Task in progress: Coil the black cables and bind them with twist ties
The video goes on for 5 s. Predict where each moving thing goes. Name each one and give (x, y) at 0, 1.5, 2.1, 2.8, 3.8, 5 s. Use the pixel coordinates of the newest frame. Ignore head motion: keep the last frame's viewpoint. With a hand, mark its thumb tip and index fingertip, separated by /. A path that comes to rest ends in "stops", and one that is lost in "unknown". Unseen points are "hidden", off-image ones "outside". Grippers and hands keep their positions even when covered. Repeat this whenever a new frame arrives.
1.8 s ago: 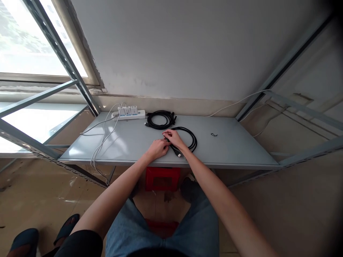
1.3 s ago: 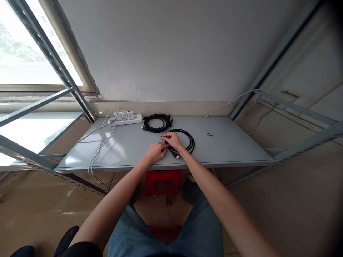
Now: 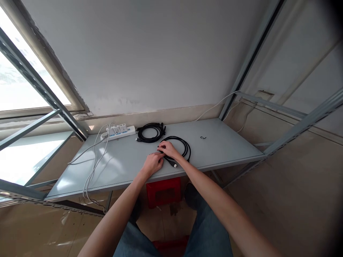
coiled black cable: (176, 150) (176, 149) (176, 150) (175, 150) (173, 148) (145, 160)
black twist tie: (159, 150) (158, 149) (157, 149) (158, 147) (204, 134) (210, 142)
left hand: (160, 159)/(165, 157) (161, 158)/(166, 155) (161, 158)/(165, 156) (160, 158)/(163, 158) (160, 157)/(163, 159) (131, 161)/(127, 163)
right hand: (158, 148)/(159, 151) (160, 148)/(158, 149) (157, 150)/(158, 149) (158, 147)/(159, 148) (205, 134)/(205, 136) (221, 139)/(221, 138)

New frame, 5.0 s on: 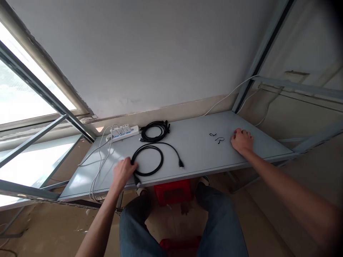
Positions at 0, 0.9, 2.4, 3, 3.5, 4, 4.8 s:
coiled black cable: (149, 161) (127, 161) stops
coiled black cable: (155, 131) (155, 131) (162, 145) stops
left hand: (134, 162)/(131, 165) (140, 166)/(139, 158) (162, 154)/(165, 157) (166, 158)/(164, 159) stops
right hand: (234, 135)/(235, 133) (234, 135)/(234, 134) (234, 136)/(234, 134) (176, 153)/(178, 153) (165, 157)/(168, 161) (173, 159)/(173, 163) (175, 162)/(174, 166)

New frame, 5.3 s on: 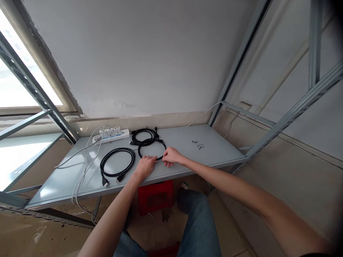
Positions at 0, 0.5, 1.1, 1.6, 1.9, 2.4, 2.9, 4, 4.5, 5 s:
coiled black cable: (152, 150) (152, 150) (153, 150) (163, 158) (163, 158) (162, 155) (162, 156) (163, 150) stops
black twist tie: (163, 157) (193, 132) (197, 144) stops
black twist tie: hidden hidden hidden (144, 157) (144, 157) hidden hidden (165, 159) (168, 162) (166, 163)
left hand: (156, 161)/(155, 163) (155, 161)/(155, 164) (156, 161)/(154, 164) (164, 171)/(161, 175) (167, 169)/(165, 173) (175, 155)/(171, 148) (157, 164)/(159, 164) (159, 161)/(163, 163) stops
right hand: (162, 162)/(165, 164) (194, 131)/(195, 135) (215, 144)/(215, 142) (214, 146)/(215, 144) (214, 146)/(215, 144) (215, 146)/(215, 144) (204, 153)/(202, 148) (169, 164)/(169, 167) (169, 163)/(171, 166) (174, 167)/(173, 171)

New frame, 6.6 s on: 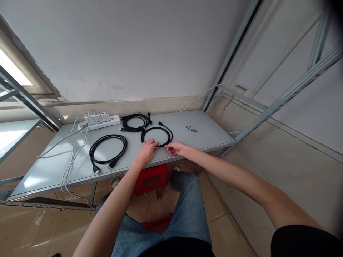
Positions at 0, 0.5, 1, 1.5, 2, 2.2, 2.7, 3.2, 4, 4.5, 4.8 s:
black twist tie: (165, 146) (161, 147) (164, 147) (159, 147) (162, 146) (162, 145) (163, 146) (159, 145) (164, 147) (161, 144) (176, 126)
right hand: (164, 147)/(166, 148) (170, 152)/(166, 153) (165, 147)/(165, 148) (166, 152)/(163, 152) (163, 145)/(163, 147) (163, 145)/(163, 147) (164, 149)/(164, 149) (166, 151)/(163, 152) (163, 148)/(165, 148) (168, 148)/(164, 149) (182, 128)/(180, 128)

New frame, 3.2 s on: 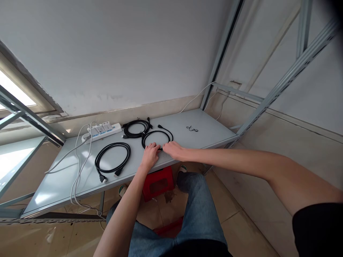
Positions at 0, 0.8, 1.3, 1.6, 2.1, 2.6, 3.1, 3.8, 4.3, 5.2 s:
coiled black cable: (158, 139) (157, 139) (157, 139) (158, 139) (157, 139) (159, 141) (169, 125) (171, 122) stops
black twist tie: (162, 148) (167, 150) (164, 146) (176, 128) (194, 126) (190, 128) stops
left hand: (157, 150)/(159, 152) (158, 150)/(160, 152) (157, 151)/(160, 152) (156, 150)/(160, 152) (158, 149)/(160, 152) (165, 152)/(162, 154) (176, 132)/(171, 134) (175, 122)/(173, 123) (144, 137)/(140, 132) (148, 131)/(145, 131)
right hand: (169, 153)/(166, 155) (166, 151)/(168, 150) (171, 150)/(168, 151) (182, 128)/(181, 130) (195, 126)/(196, 127) (205, 125)/(208, 123) (205, 126)/(206, 125) stops

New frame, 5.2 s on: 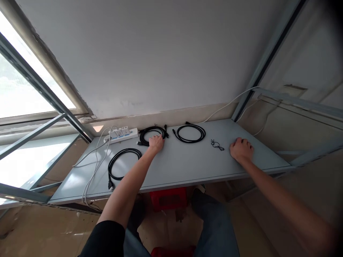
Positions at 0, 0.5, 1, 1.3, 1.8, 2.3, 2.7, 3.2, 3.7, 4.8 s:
coiled black cable: (153, 135) (154, 134) (153, 135) (154, 133) (139, 112) (168, 155) (166, 155) (166, 156) (163, 155) (161, 154)
left hand: (163, 140)/(160, 139) (161, 135)/(159, 137) (152, 145)/(153, 143) (151, 138)/(152, 141) (136, 113)/(136, 118) (171, 166)/(167, 169) (162, 172)/(164, 163) (161, 174)/(163, 165) (164, 168)/(164, 168) (162, 162)/(162, 165)
right hand: (234, 142)/(237, 142) (234, 143)/(236, 142) (234, 143)/(236, 141) (234, 143)/(236, 141) (234, 143)/(236, 142) (234, 143)/(236, 141) (234, 143)/(237, 142) (241, 147)/(246, 141) (171, 168)/(174, 168) (168, 161)/(169, 167)

